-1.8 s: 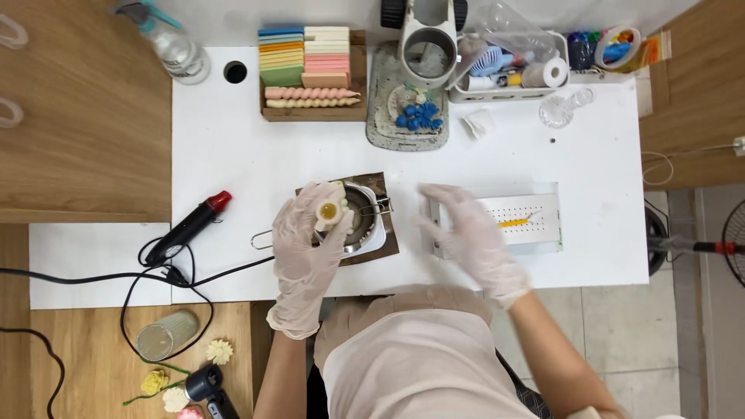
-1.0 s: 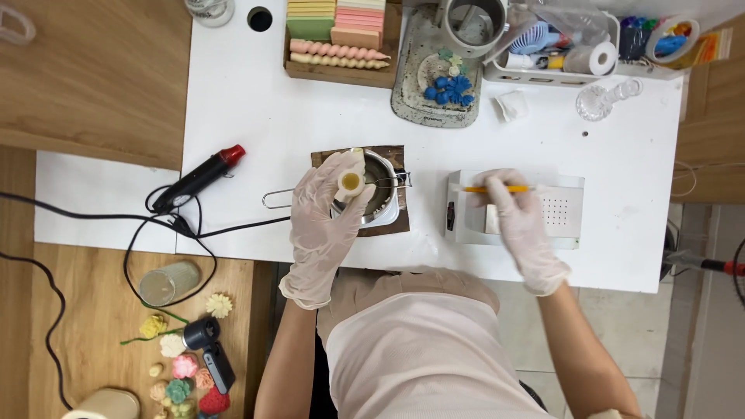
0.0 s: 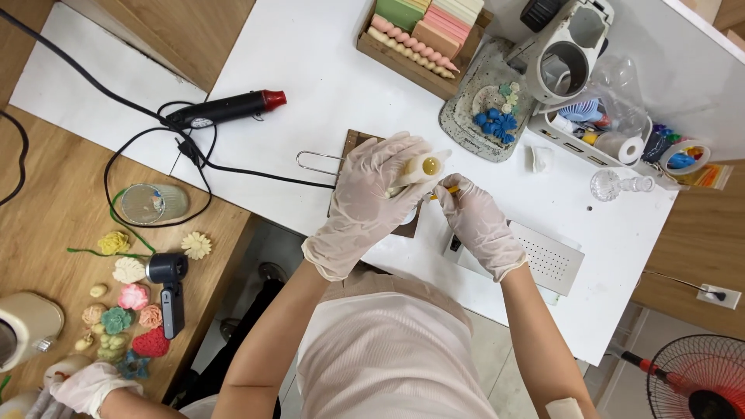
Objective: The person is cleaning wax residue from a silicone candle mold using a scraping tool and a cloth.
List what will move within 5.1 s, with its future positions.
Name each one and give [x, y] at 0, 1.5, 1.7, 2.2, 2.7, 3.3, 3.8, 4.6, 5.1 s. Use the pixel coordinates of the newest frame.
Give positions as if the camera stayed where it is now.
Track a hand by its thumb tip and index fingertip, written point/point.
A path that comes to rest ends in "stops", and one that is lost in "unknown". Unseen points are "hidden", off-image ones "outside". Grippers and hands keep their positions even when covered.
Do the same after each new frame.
yellow scraping tool: [443, 192] [434, 201] [437, 203] [436, 229] [455, 210] [461, 211] [471, 197] [448, 182] [450, 184]
right hand: [438, 190]/[444, 190] [426, 198]/[430, 197] [427, 204]/[433, 197] [432, 237]/[424, 221] [442, 216]/[440, 203] [456, 206]/[452, 205] [473, 184]/[463, 192] [445, 171]/[444, 181] [445, 174]/[442, 185]

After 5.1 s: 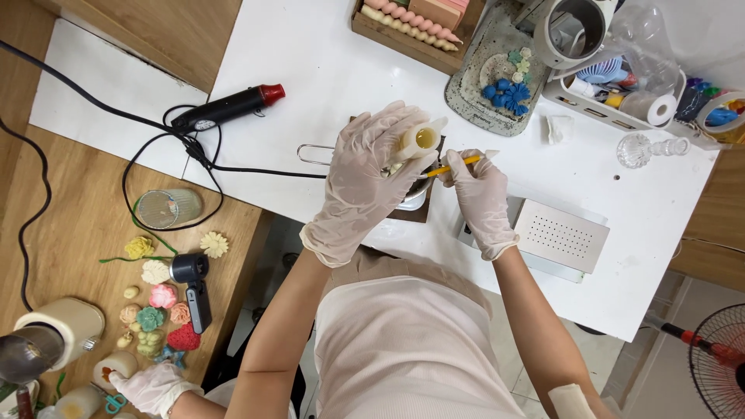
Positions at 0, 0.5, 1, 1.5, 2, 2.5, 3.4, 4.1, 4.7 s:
translucent silicone candle mold: [420, 141] [416, 141] [404, 130] [392, 128] [394, 128] [418, 125] [401, 130] [400, 112] [426, 134]
yellow scraping tool: [453, 165] [449, 170] [446, 165] [467, 175] [541, 185] [586, 185] [572, 207] [555, 207] [546, 167]
left hand: [429, 159]/[419, 116] [426, 159]/[419, 117] [423, 152]/[411, 111] [413, 139]/[397, 100] [404, 132]/[387, 95] [425, 121]/[410, 87] [413, 136]/[400, 97] [416, 125]/[407, 87] [439, 152]/[438, 109]
right hand: [448, 156]/[447, 167] [444, 161]/[443, 174] [439, 159]/[438, 166] [450, 175]/[446, 173] [526, 183]/[514, 182] [577, 184]/[563, 184] [572, 206]/[557, 202] [553, 224]/[548, 212] [532, 174]/[528, 166]

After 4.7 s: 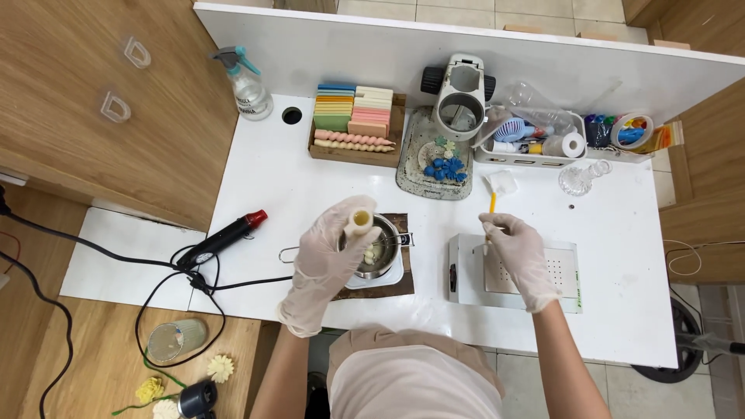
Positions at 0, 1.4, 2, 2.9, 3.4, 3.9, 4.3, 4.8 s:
yellow scraping tool: [490, 216] [451, 221] stops
metal wire-handled spoon: [395, 241] [399, 244] [390, 241] [386, 254] [389, 250] [401, 246] [415, 246] [444, 232]
right hand: [485, 225]/[482, 219] [403, 241]/[409, 231] [389, 233]/[393, 222] [393, 259]/[390, 250] [397, 259]/[393, 248] [408, 242]/[404, 241] [430, 235]/[422, 239] [474, 211]/[460, 219]

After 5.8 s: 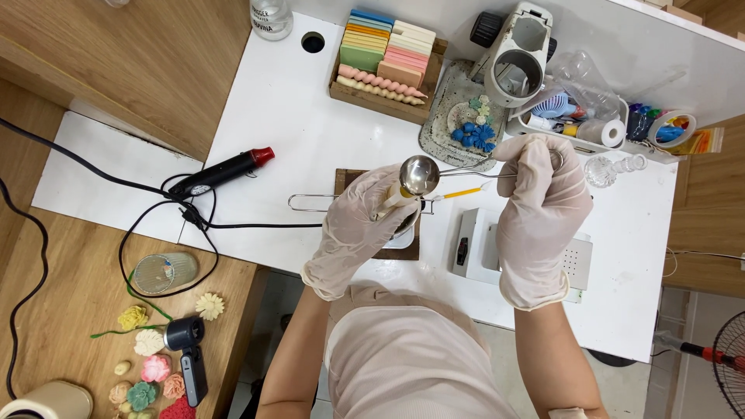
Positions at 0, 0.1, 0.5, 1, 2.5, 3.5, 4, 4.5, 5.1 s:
translucent silicone candle mold: [396, 196] [398, 196] [400, 195] [398, 194] [374, 181] [374, 182] [383, 186] [391, 195] [396, 197]
metal wire-handled spoon: [471, 173] [473, 169] [472, 175] [459, 180] [397, 213] [422, 215] [479, 204] [480, 179] [471, 176]
left hand: [415, 209]/[401, 171] [415, 209]/[398, 172] [416, 208]/[398, 171] [413, 208]/[402, 173] [393, 197]/[381, 162] [391, 197]/[381, 163] [400, 201]/[390, 167] [410, 209]/[399, 172] [411, 211]/[396, 174]
right hand: [538, 145]/[516, 150] [537, 147]/[515, 151] [529, 161]/[509, 168] [502, 182]/[485, 189] [401, 222]/[399, 213] [445, 206]/[432, 207] [526, 189]/[505, 194] [539, 155]/[514, 165] [525, 162]/[502, 168]

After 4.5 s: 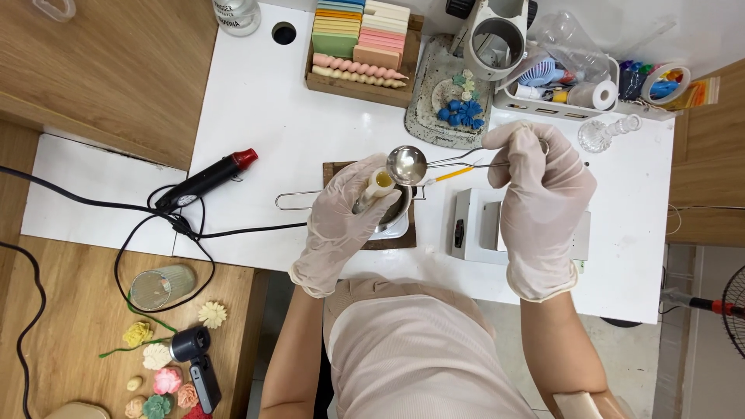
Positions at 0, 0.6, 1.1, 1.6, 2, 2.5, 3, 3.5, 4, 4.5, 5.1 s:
translucent silicone candle mold: [377, 185] [383, 186] [383, 186] [381, 185] [371, 185] [366, 185] [367, 184] [366, 184] [373, 186] [387, 195] [390, 194]
metal wire-handled spoon: [463, 161] [453, 159] [444, 166] [474, 154] [439, 183] [383, 208] [394, 205] [405, 203] [466, 182] [470, 164] [457, 179]
right hand: [522, 130]/[498, 142] [508, 140]/[485, 148] [486, 162]/[476, 174] [545, 134]/[520, 147] [475, 168]/[458, 173] [389, 214]/[385, 204] [403, 206]/[398, 201] [424, 194]/[412, 196] [513, 162]/[491, 170] [528, 134]/[504, 146] [496, 169]/[485, 186]

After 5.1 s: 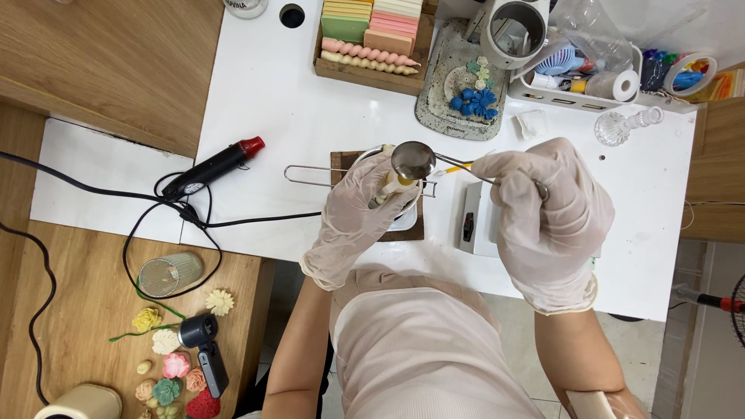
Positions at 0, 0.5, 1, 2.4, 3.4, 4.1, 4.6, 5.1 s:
translucent silicone candle mold: [397, 183] [396, 183] [378, 172] [379, 173] [392, 180] [393, 180] [384, 172] [393, 158]
metal wire-handled spoon: [468, 169] [482, 160] [438, 174] [439, 177] [477, 149] [481, 150] [463, 166] [423, 178]
left hand: [410, 197]/[392, 155] [409, 195]/[396, 153] [395, 186]/[385, 148] [396, 186]/[387, 149] [405, 192]/[389, 150] [403, 193]/[387, 153] [401, 183]/[395, 147] [410, 168]/[406, 132]
right hand: [511, 158]/[498, 176] [550, 150]/[526, 157] [462, 167]/[452, 166] [465, 155]/[450, 167] [540, 123]/[515, 138] [549, 131]/[525, 144] [498, 157]/[480, 161] [423, 182]/[433, 172]

